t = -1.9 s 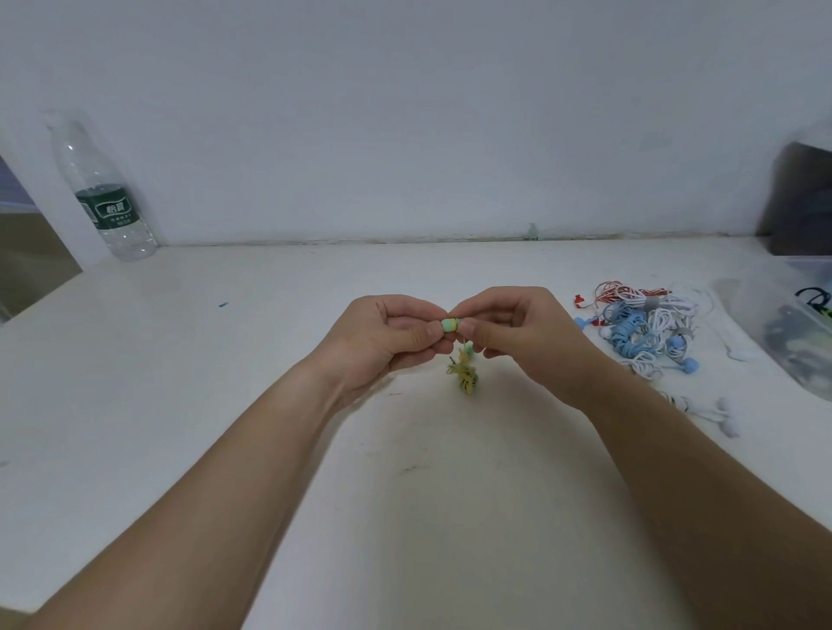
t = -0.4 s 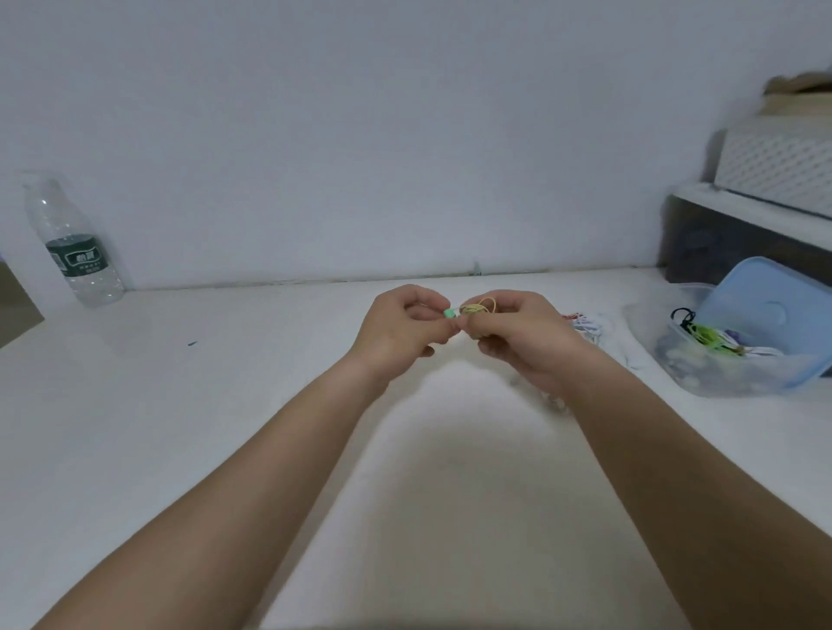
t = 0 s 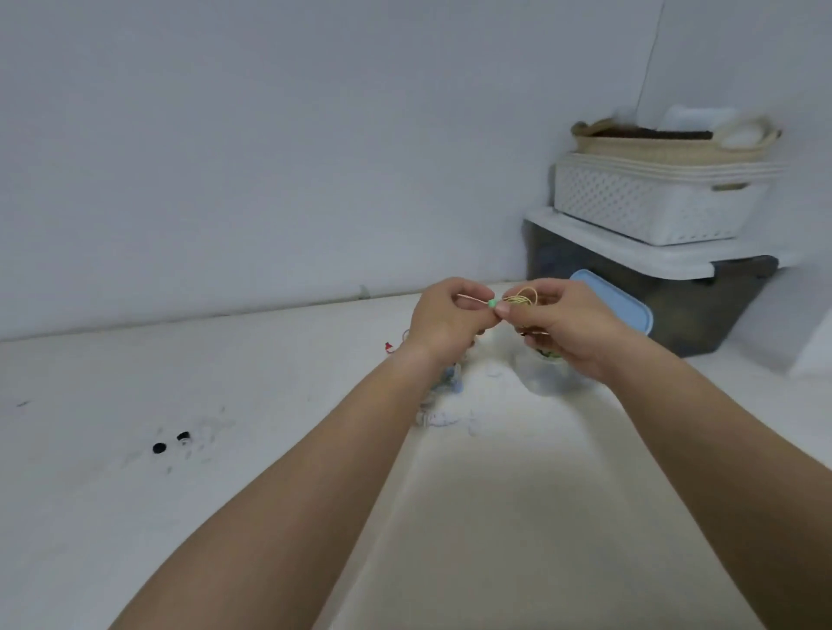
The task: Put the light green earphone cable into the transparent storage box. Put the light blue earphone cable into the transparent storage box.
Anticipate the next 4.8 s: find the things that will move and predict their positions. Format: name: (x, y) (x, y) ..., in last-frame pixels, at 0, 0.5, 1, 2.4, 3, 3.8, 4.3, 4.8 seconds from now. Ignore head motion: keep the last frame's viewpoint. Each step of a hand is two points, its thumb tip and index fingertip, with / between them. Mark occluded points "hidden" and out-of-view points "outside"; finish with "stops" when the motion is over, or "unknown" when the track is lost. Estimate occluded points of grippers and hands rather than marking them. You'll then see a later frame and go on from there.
light green earphone cable: (517, 299) (557, 323) hidden hidden hidden hidden hidden hidden
light blue earphone cable: (449, 377) (449, 377) (449, 377) (387, 290) (329, 379) (338, 403) (332, 393) (326, 412)
left hand: (501, 314)/(492, 302) (532, 296)/(530, 289) (418, 341)/(428, 336) (373, 335)/(388, 335) (292, 390)/(295, 377) (299, 395)/(284, 378) (218, 367)/(225, 366) (236, 406)/(235, 405)
right hand: (493, 311)/(501, 304) (581, 282)/(571, 271) (486, 330)/(468, 332) (395, 286)/(391, 277) (337, 383)/(341, 365) (306, 371)/(304, 369) (297, 343)/(287, 343) (289, 363)/(281, 363)

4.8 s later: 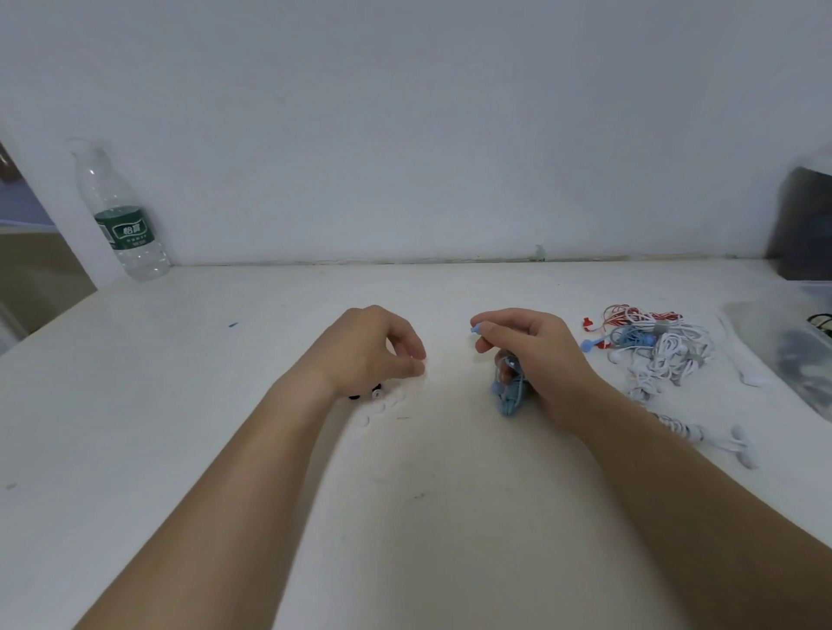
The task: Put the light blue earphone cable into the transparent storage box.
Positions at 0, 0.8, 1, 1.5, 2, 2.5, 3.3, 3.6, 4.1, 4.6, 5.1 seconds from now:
light blue earphone cable: (510, 390) (506, 378) (499, 379) (500, 379) (508, 380) (508, 384) (482, 392) (488, 374) (512, 381) (527, 403) (500, 410)
translucent silicone ear tip: hidden (452, 321) (455, 320) (458, 323) (460, 330) (462, 338) (464, 332) (482, 311) (489, 306) hidden hidden
left hand: (422, 367)/(423, 365) (445, 325)/(452, 311) (450, 323)/(455, 310) (457, 331)/(459, 315) (451, 337)/(460, 321) (458, 345)/(465, 331) (460, 332)/(466, 328) (466, 348)/(486, 347) (476, 361)/(488, 350) (466, 359)/(475, 349) (454, 329)/(459, 332)
right hand: (481, 328)/(471, 326) (484, 319)/(475, 311) (480, 325)/(472, 315) (483, 322)/(475, 318) (480, 327)/(475, 325) (481, 336)/(473, 331) (480, 334)/(469, 332) (495, 316)/(478, 314) (500, 310)/(484, 312) (490, 347)/(483, 347) (457, 344)/(454, 338)

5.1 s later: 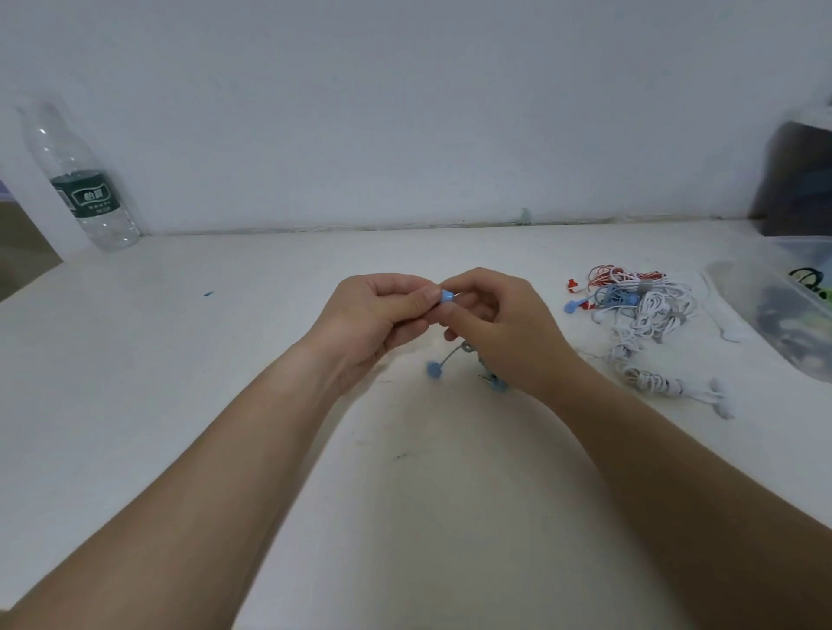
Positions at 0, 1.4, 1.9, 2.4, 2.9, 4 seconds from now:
light blue earphone cable: (484, 370) (497, 374) (495, 359) (497, 357) (498, 362) (510, 335)
translucent silicone ear tip: hidden (394, 294) (426, 285) (432, 293) (433, 300) (480, 253)
left hand: (435, 288)/(441, 292) (392, 294)/(400, 294) (415, 294)/(421, 277) (422, 301)/(425, 283) (427, 306)/(426, 289) (506, 346)/(497, 315)
right hand: (439, 305)/(436, 299) (454, 301)/(441, 300) (453, 287)/(448, 283) (454, 288)/(449, 286) (453, 297)/(444, 297) (491, 258)/(478, 255)

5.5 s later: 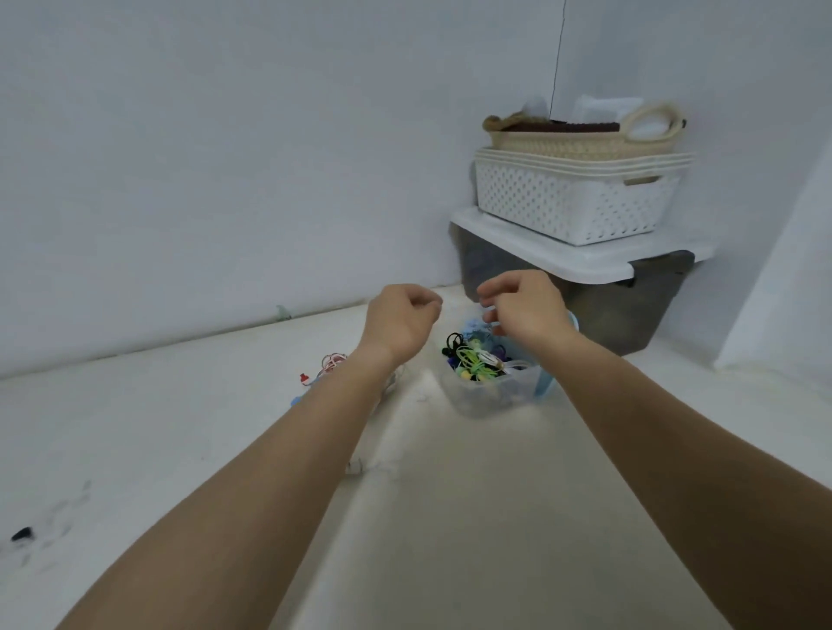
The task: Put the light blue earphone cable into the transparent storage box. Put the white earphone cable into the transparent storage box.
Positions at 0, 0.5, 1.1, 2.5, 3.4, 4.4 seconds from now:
white earphone cable: (360, 468) (360, 468) (269, 433) (178, 497) (193, 465) (150, 481)
left hand: (434, 305)/(442, 303) (322, 438)/(345, 439) (242, 461)/(262, 447) (180, 503)/(166, 464) (70, 468)/(85, 469) (85, 444)/(92, 422)
right hand: (507, 306)/(481, 292) (362, 439)/(346, 437) (290, 403)/(273, 416) (172, 472)/(185, 450) (160, 418)/(152, 425) (121, 436)/(117, 433)

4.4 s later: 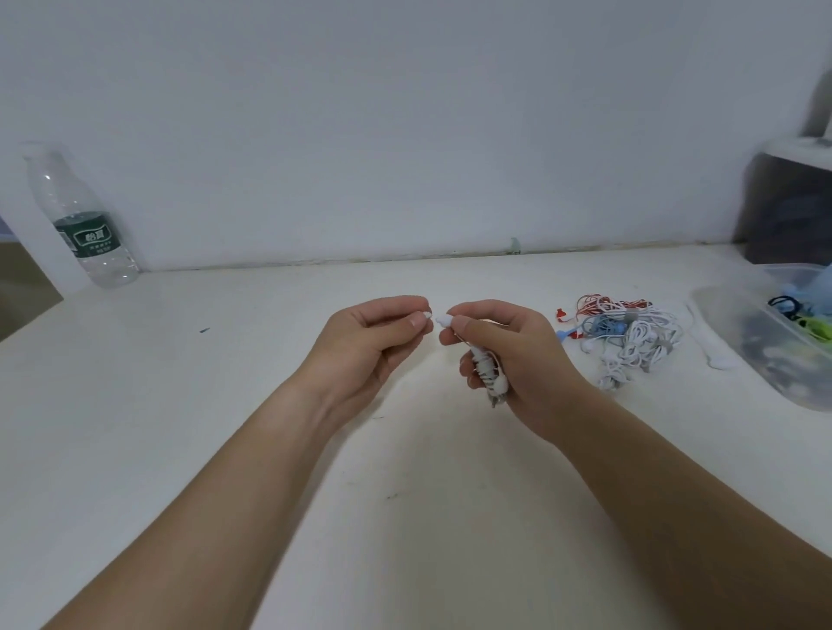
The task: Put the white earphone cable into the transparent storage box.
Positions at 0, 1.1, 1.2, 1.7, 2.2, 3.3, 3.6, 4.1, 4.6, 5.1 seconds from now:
white earphone cable: (489, 370) (489, 372) (489, 372) (489, 375) (491, 375) (493, 376) (496, 373) (497, 383) (460, 395) (480, 377)
white silicone ear tip: (428, 316) (438, 324) (436, 324) (437, 329) (438, 335) (444, 339) (461, 320) hidden hidden hidden
left hand: (420, 323)/(426, 306) (432, 327)/(435, 312) (432, 326)/(436, 313) (432, 335)/(436, 320) (435, 342)/(441, 326) (438, 342)/(447, 328) (465, 334)/(442, 344) (466, 366)/(462, 353) (450, 337)/(428, 335) (401, 292)/(409, 317)
right hand: (452, 324)/(446, 320) (452, 323)/(450, 320) (454, 323)/(452, 321) (453, 328)/(447, 327) (452, 332)/(448, 332) (452, 337)/(450, 336) (468, 319)/(462, 319) (483, 336)/(481, 321) (460, 338)/(434, 340) (449, 323)/(444, 318)

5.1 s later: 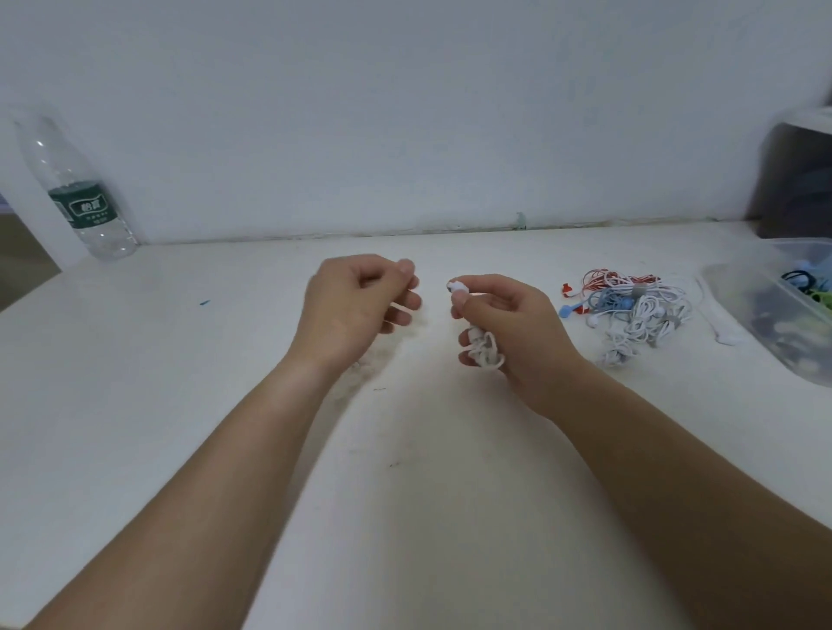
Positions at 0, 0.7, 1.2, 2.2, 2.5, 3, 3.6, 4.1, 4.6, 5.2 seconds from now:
white earphone cable: (484, 348) (492, 357) (491, 361) (494, 347) (495, 349) (499, 353) (504, 359) (505, 359) (522, 360) (539, 332)
white silicone ear tip: hidden hidden hidden (428, 295) (431, 298) (433, 305) (437, 313) (441, 311) (453, 317) (477, 295)
left hand: (404, 261)/(412, 287) (367, 344)/(375, 345) (372, 355)/(370, 347) (419, 301)/(419, 282) (423, 304)/(422, 284) (427, 311)/(424, 293) (430, 318)/(431, 300) (434, 317)/(436, 300) (447, 325)/(451, 307) (500, 298)/(478, 272)
right hand: (453, 294)/(448, 288) (449, 312)/(443, 308) (448, 317)/(442, 314) (451, 297)/(449, 295) (450, 300)/(446, 297) (451, 303)/(449, 305) (449, 312)/(445, 310) (458, 310)/(450, 309) (463, 315)/(458, 315) (488, 301)/(481, 296)

